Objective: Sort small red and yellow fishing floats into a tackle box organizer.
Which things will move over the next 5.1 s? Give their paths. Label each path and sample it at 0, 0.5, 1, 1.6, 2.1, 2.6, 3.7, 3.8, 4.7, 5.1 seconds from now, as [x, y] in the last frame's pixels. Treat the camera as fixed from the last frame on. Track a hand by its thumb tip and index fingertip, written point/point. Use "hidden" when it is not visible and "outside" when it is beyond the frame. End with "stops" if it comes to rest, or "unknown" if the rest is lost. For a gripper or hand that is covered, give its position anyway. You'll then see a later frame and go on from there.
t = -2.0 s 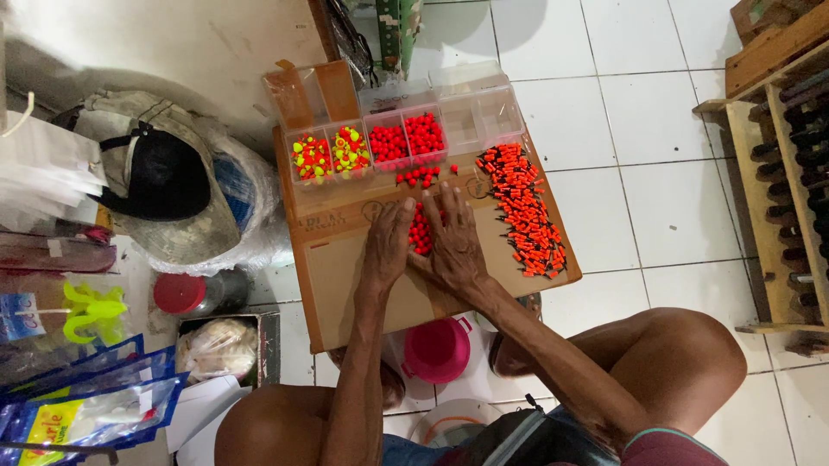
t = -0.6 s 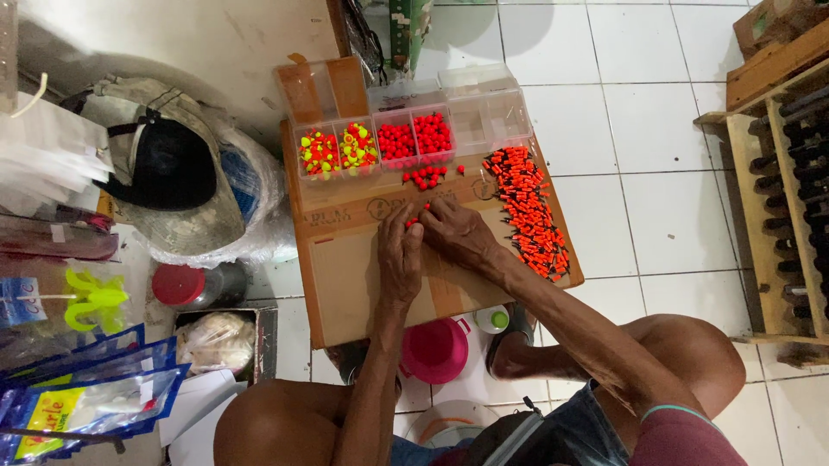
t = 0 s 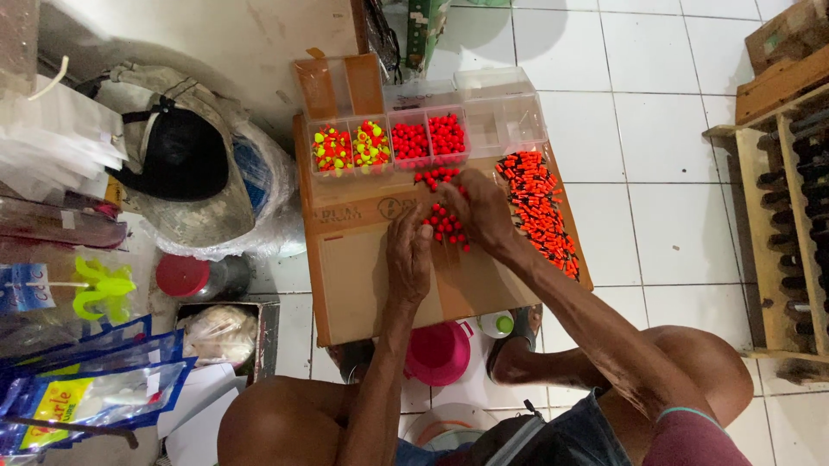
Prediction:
bunch of red round floats: [447, 224] [450, 228] [450, 228] [450, 228] [450, 228] [450, 228] [449, 218] [448, 214] [441, 191] [440, 189]
left hand: [425, 226]/[419, 206] [424, 229]/[418, 207] [422, 227]/[415, 206] [422, 227]/[414, 206] [424, 230]/[416, 208] [449, 246]/[417, 204] [439, 224]/[416, 188] [435, 215]/[414, 175] [428, 189]/[428, 160] [430, 194]/[433, 169]
right hand: [442, 190]/[452, 187] [399, 129]/[412, 122] [385, 138]/[399, 128] [413, 115]/[413, 107] [441, 139]/[439, 138] [486, 178]/[481, 164] [432, 232]/[483, 172] [430, 226]/[483, 167] [421, 218]/[451, 166] [424, 218]/[449, 167]

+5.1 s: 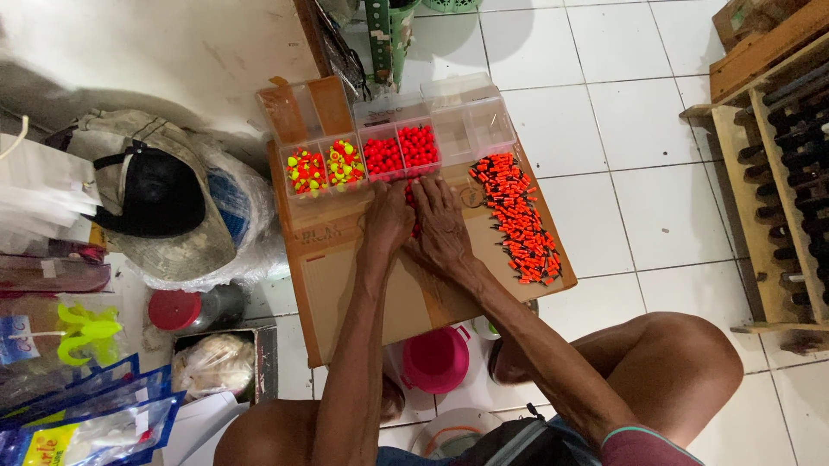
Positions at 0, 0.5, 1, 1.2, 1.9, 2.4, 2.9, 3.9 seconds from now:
bunch of red round floats: [411, 205] [413, 208] [406, 219] [405, 219] [421, 233] [424, 224] [405, 147] [374, 150]
left hand: [404, 209]/[405, 183] [407, 213]/[409, 199] [394, 207]/[398, 208] [391, 218]/[394, 216] [430, 268]/[389, 210] [435, 272]/[387, 215] stops
right hand: [398, 234]/[418, 181] [407, 232]/[417, 184] [401, 232]/[406, 200] [403, 230]/[408, 210] [408, 231]/[408, 215] [412, 229]/[413, 212] [389, 137]/[403, 142] [361, 135]/[369, 139]

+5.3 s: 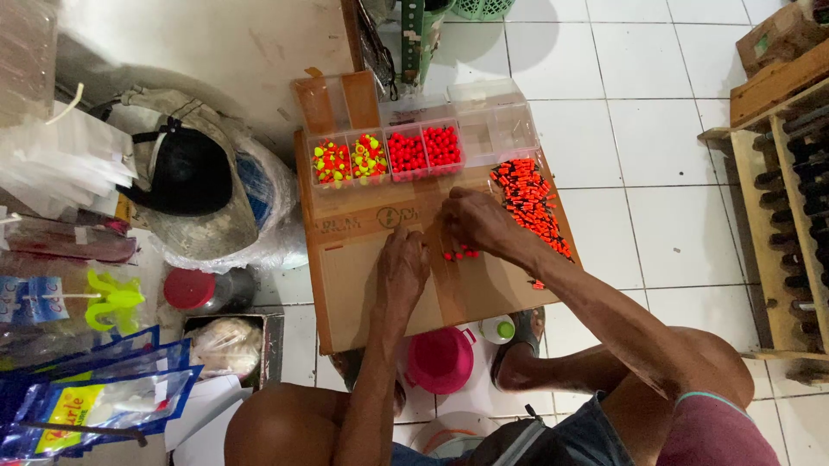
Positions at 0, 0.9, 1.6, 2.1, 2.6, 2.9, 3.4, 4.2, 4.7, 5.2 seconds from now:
left hand: [426, 251]/[420, 242] [411, 160]/[402, 144] [464, 259]/[459, 244] [463, 256]/[458, 249] [450, 255]/[447, 230] [440, 239]/[429, 234] [408, 157]/[401, 153] [432, 176]/[422, 182] [427, 169]/[420, 162] [526, 306]/[548, 322]
right hand: [451, 223]/[447, 218] [487, 267]/[466, 233] [474, 250]/[475, 245] [479, 230]/[477, 219] [469, 226]/[468, 223] [473, 226]/[469, 217] [453, 141]/[449, 136] [559, 155]/[555, 152] [570, 229]/[579, 225] [587, 242]/[604, 229]

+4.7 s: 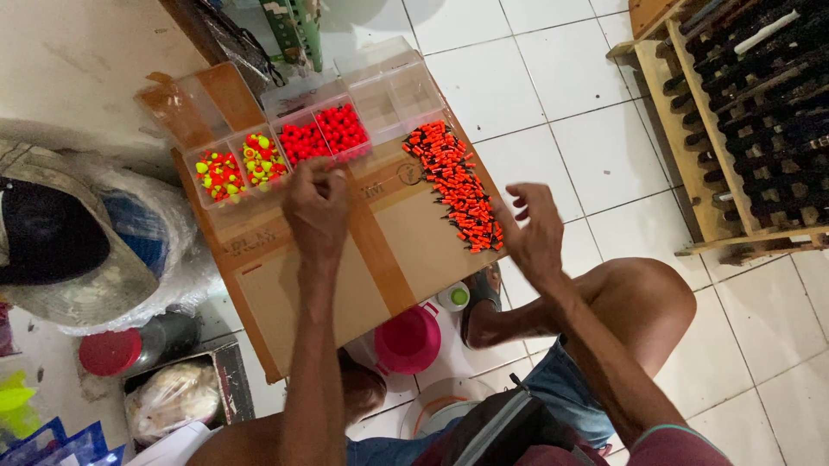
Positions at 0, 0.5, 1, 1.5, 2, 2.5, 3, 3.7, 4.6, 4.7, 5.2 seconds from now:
bunch of orange-black floats: [473, 217] [473, 217] [480, 223] [472, 213] [467, 207] [457, 210] [449, 212] [446, 224] [424, 115] [413, 109] [400, 133]
left hand: [336, 171]/[329, 165] [469, 292]/[495, 301] [480, 313]/[495, 310] [474, 306]/[492, 304] [471, 300]/[486, 296] [463, 296]/[477, 291] [456, 291]/[473, 285] [452, 291]/[467, 284] [383, 316]/[392, 295] stops
right hand: [500, 201]/[509, 194] [519, 211]/[534, 193] [456, 252]/[495, 197] [443, 235]/[477, 183] [442, 229]/[457, 189] [438, 234]/[442, 206] [431, 235]/[432, 212] [419, 238]/[436, 229] [399, 113]/[418, 110] [392, 111]/[410, 105] [387, 135]/[395, 125]

